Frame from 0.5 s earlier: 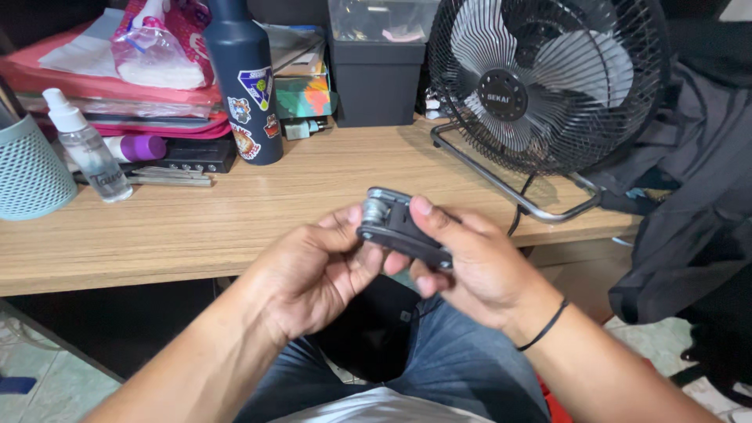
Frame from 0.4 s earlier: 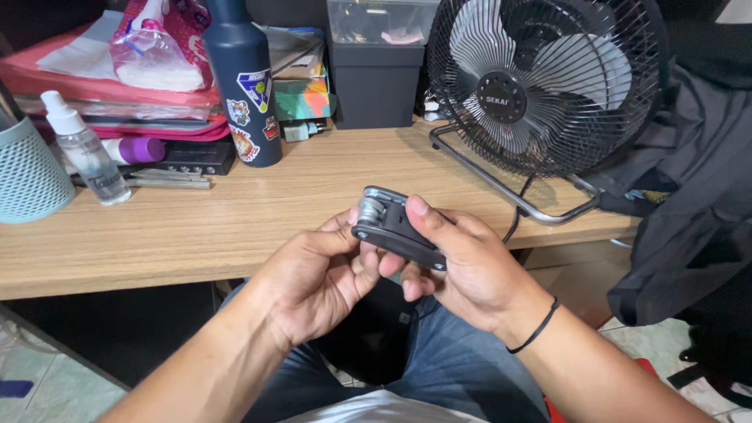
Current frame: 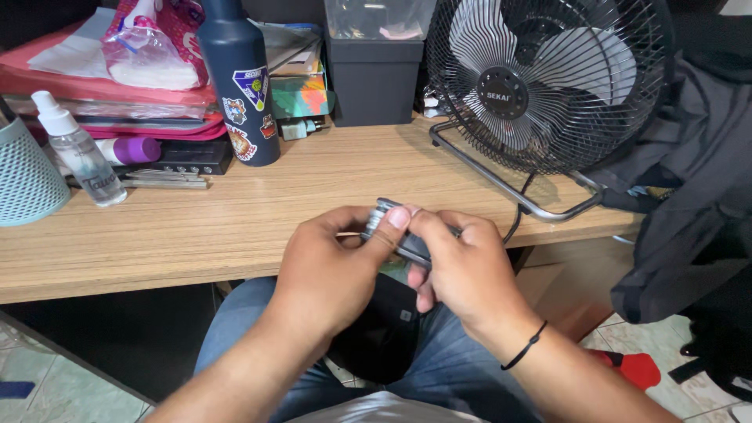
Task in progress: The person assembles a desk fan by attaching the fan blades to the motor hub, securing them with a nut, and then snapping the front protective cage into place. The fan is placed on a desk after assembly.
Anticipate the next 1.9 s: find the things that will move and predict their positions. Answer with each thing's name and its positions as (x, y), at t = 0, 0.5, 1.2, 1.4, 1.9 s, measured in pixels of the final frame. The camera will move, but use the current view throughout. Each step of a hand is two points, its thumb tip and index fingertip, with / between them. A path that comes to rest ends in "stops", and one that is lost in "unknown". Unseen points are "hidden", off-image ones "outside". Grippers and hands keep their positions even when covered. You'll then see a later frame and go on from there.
black folding multi-tool: (408, 237) (405, 235) (417, 209) (429, 199) (484, 198)
left hand: (399, 219)/(387, 225) (378, 204)/(398, 214) (402, 182)/(405, 184) (427, 172)/(423, 172) (331, 213)/(310, 185)
right hand: (416, 209)/(401, 240) (399, 216)/(402, 249) (411, 204)/(421, 220) (428, 199)/(433, 215) (487, 188)/(504, 189)

